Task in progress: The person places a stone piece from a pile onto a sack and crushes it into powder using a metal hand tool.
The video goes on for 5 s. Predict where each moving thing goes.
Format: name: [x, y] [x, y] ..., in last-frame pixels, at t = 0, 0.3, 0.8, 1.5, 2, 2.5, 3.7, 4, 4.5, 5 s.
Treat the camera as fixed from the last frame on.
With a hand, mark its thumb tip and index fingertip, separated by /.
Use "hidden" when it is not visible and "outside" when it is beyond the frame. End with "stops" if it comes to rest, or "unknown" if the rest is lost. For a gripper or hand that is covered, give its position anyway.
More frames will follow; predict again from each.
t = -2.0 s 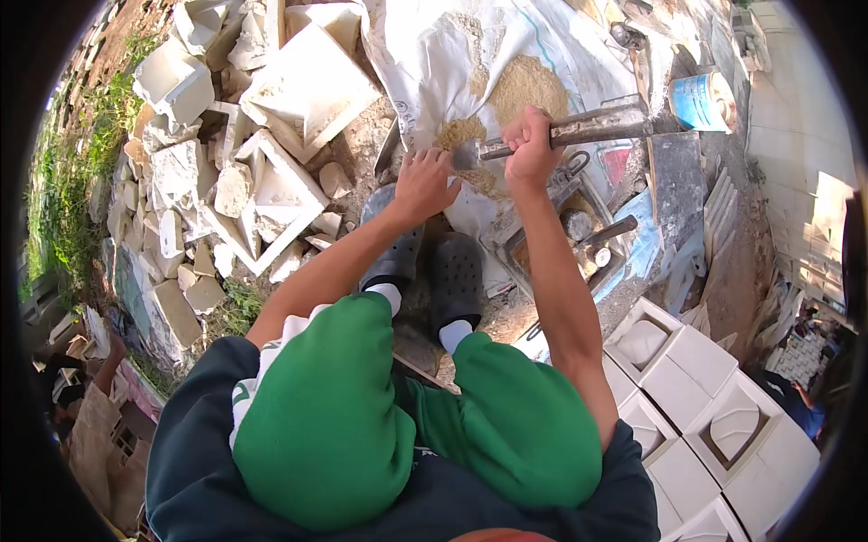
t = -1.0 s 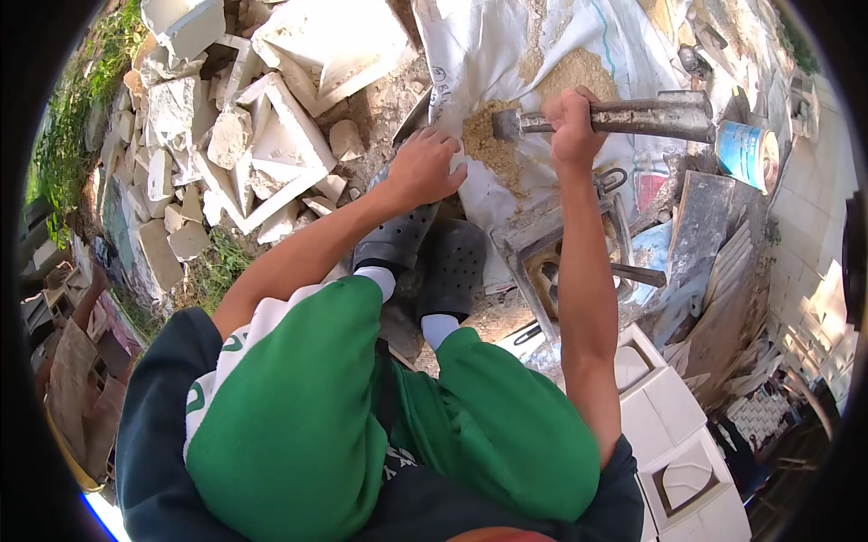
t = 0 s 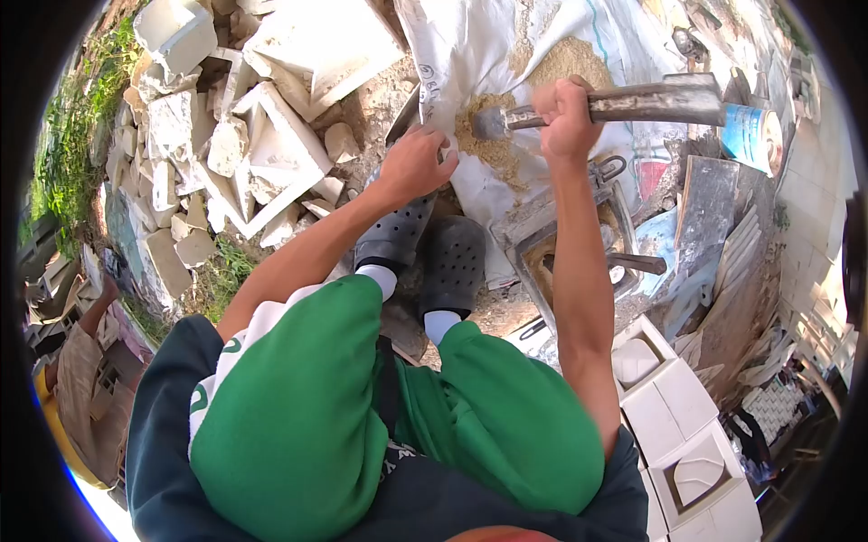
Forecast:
long metal hand tool: [599, 106] [585, 124] [596, 119] [669, 156] [656, 151] [634, 136] [664, 157] [613, 130] [624, 100] [670, 149]
right hand: [561, 88]/[569, 115] [545, 101]/[550, 126] [551, 90]/[561, 116] [633, 109]/[635, 144] [603, 105]/[610, 138] [581, 100]/[581, 125] [631, 115]/[632, 146] [568, 107]/[574, 132] [574, 82]/[582, 104] [620, 117]/[625, 147]

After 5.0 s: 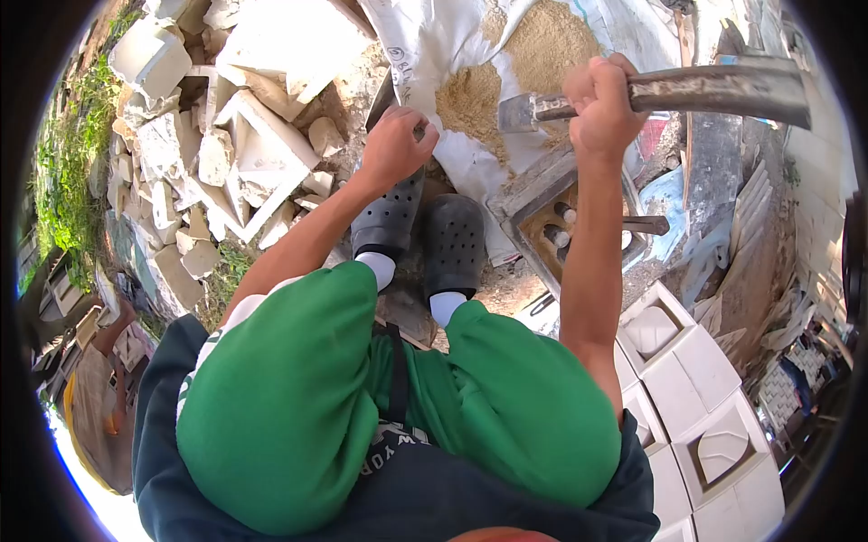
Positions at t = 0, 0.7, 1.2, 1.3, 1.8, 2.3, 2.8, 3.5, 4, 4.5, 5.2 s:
long metal hand tool: [651, 92] [594, 112] [581, 100] [592, 84] [621, 89] [629, 70] [644, 52] [592, 62] [597, 60] [611, 75] [572, 96]
left hand: [431, 130]/[424, 128] [431, 128]/[423, 126] [431, 127]/[423, 127] [431, 128]/[423, 126] [430, 129]/[422, 127] [428, 129]/[421, 129] [428, 129]/[421, 129] [428, 128]/[422, 129] [428, 129]/[421, 130] [427, 129]/[421, 129] [425, 117]/[407, 115]
right hand: [590, 64]/[601, 95] [539, 92]/[550, 117] [519, 77]/[525, 100] [528, 70]/[540, 95] [565, 60]/[576, 89] [564, 39]/[575, 66] [572, 17]/[580, 49] [536, 50]/[550, 72] [532, 41]/[540, 60] [536, 51]/[546, 72] [506, 76]/[520, 96]

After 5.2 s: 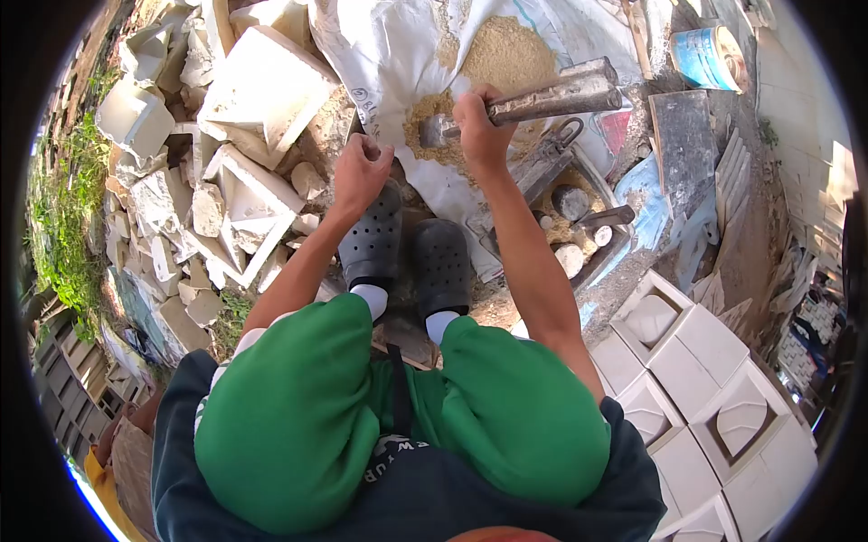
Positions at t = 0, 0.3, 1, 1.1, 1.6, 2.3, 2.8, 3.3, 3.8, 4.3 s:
long metal hand tool: [522, 108] [600, 207] [599, 220] [602, 222] [600, 219] [603, 226] [606, 228] [599, 225] [599, 229] [596, 242]
heap of tan stone powder: [429, 127] [429, 127] [443, 124] [449, 121] [480, 111] [500, 91] stops
left hand: [394, 151]/[378, 151] [396, 151]/[368, 146] [420, 136]/[414, 150] [417, 127]/[419, 136] [418, 127]/[433, 127] [403, 126]/[432, 127] [434, 153]/[454, 154] [418, 162]/[429, 177] [440, 163]/[441, 141] [457, 187]/[488, 178]
right hand: [459, 101]/[473, 117] [564, 168]/[569, 193] [559, 183]/[564, 206] [563, 185]/[569, 208] [563, 184]/[568, 207] [569, 188]/[573, 212] [573, 190]/[576, 213] [564, 187]/[569, 209] [567, 191]/[570, 215] [564, 201]/[565, 217]

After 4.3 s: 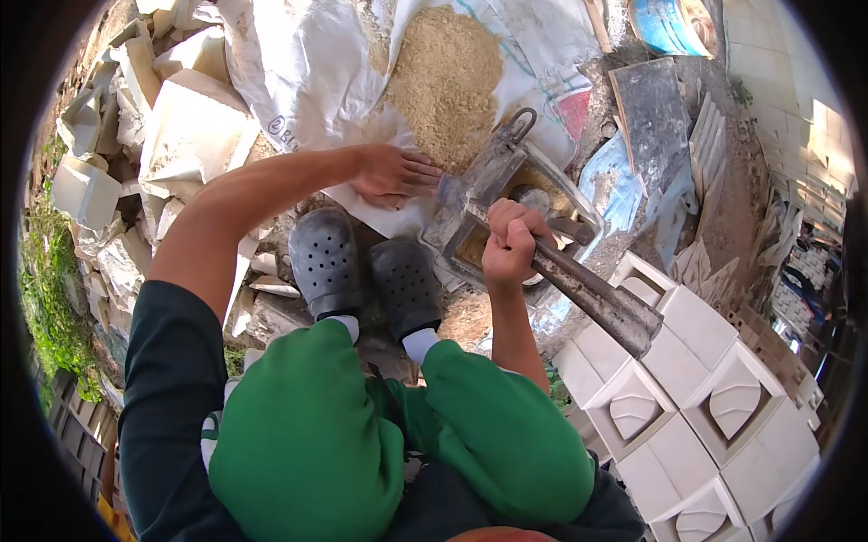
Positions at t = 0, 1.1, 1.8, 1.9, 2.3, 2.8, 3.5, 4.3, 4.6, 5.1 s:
long metal hand tool: [553, 266] [548, 269] [546, 270] [544, 268] [548, 268] [546, 263] [549, 267] [547, 262] [543, 258] [537, 258]
heap of tan stone powder: [445, 84] [453, 73] [450, 70] [450, 70] [454, 70] stops
left hand: [405, 206]/[437, 190] [440, 123]/[467, 111] [426, 185]/[457, 175] [424, 178]/[457, 165] [405, 150]/[441, 137] [431, 136]/[458, 118] [429, 25]/[425, 27] [422, 33]/[431, 26] [477, 117]/[501, 100] [477, 91]/[501, 71]
right hand: [512, 224]/[516, 241] [498, 226]/[505, 238] [494, 226]/[500, 241] [493, 228]/[499, 241] [494, 228]/[501, 239] [491, 225]/[498, 237] [496, 226]/[501, 239] [493, 222]/[497, 236] [489, 222]/[496, 238] [485, 220]/[490, 232]

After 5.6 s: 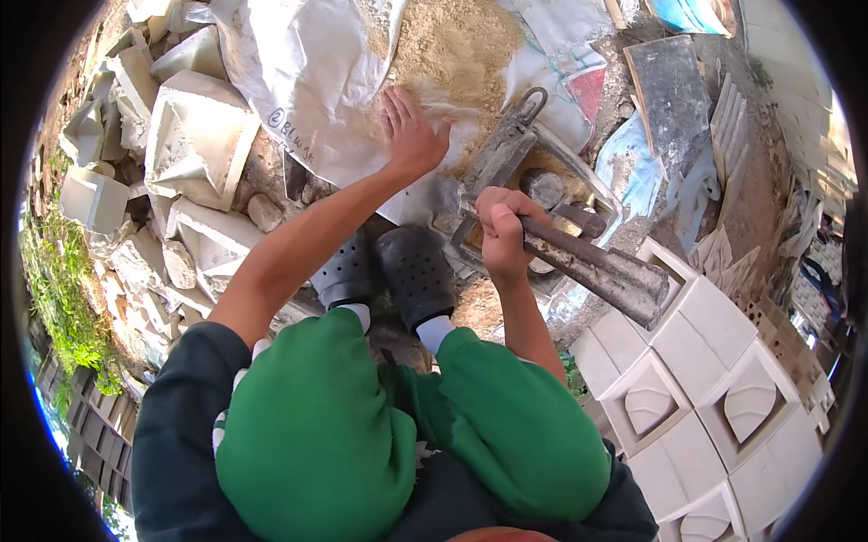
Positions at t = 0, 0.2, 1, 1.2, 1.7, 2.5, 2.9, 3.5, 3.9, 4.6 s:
long metal hand tool: [553, 247] [545, 245] [544, 244] [545, 243] [545, 241] [546, 242] [545, 243] [545, 231] stops
heap of tan stone powder: [454, 51] [450, 47] [453, 48] [453, 48] [453, 48] [453, 48] [453, 48] [466, 39] [468, 40] [461, 41]
left hand: [446, 119]/[397, 87] [466, 102]/[432, 64] [384, 115]/[414, 84] [373, 123]/[405, 86] [432, 129]/[467, 95] [464, 161]/[496, 139] [462, 92]/[495, 57] [462, 45]/[453, 2] [450, 21]/[456, 12] [442, 35]/[440, 16]
right hand: [493, 210]/[497, 225] [489, 207]/[500, 226] [487, 208]/[491, 223] [488, 206]/[496, 223] [489, 204]/[496, 223] [489, 206]/[490, 221] [490, 205]/[496, 223] [489, 199]/[498, 219] [491, 198]/[496, 218] [485, 196]/[482, 212]

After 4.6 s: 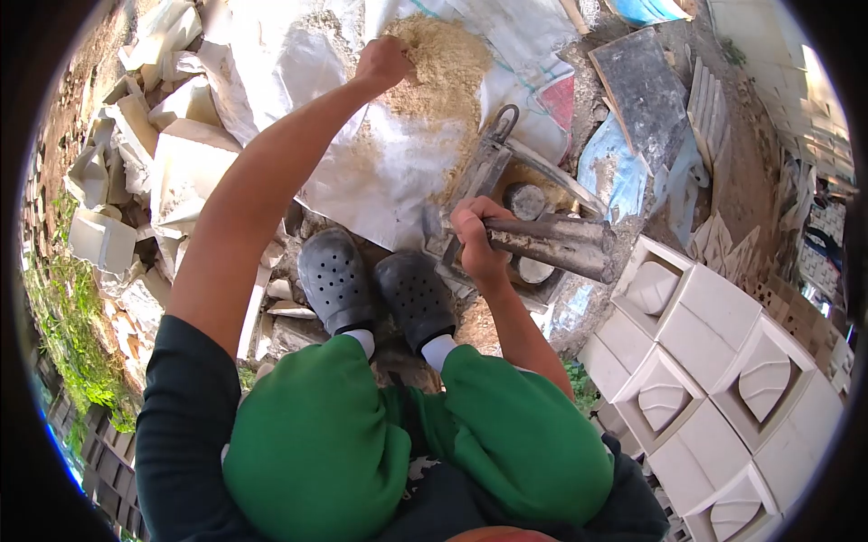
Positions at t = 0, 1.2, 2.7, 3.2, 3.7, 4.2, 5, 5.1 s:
long metal hand tool: [521, 238] [522, 238] [530, 234] [523, 232] [493, 244] [344, 253] [174, 305] [176, 301]
left hand: [413, 68]/[409, 49] [382, 100]/[366, 64] [440, 55]/[439, 70] [401, 127]/[387, 122] [333, 205]/[322, 184] [194, 298]/[166, 297] [177, 335]/[183, 322] [177, 332]/[183, 315]
right hand: [463, 214]/[462, 229] [465, 212]/[464, 227] [468, 208]/[475, 226] [467, 212]/[471, 227] [446, 227]/[460, 245] [299, 263]/[319, 279] [169, 340]/[186, 343] [170, 335]/[187, 340]

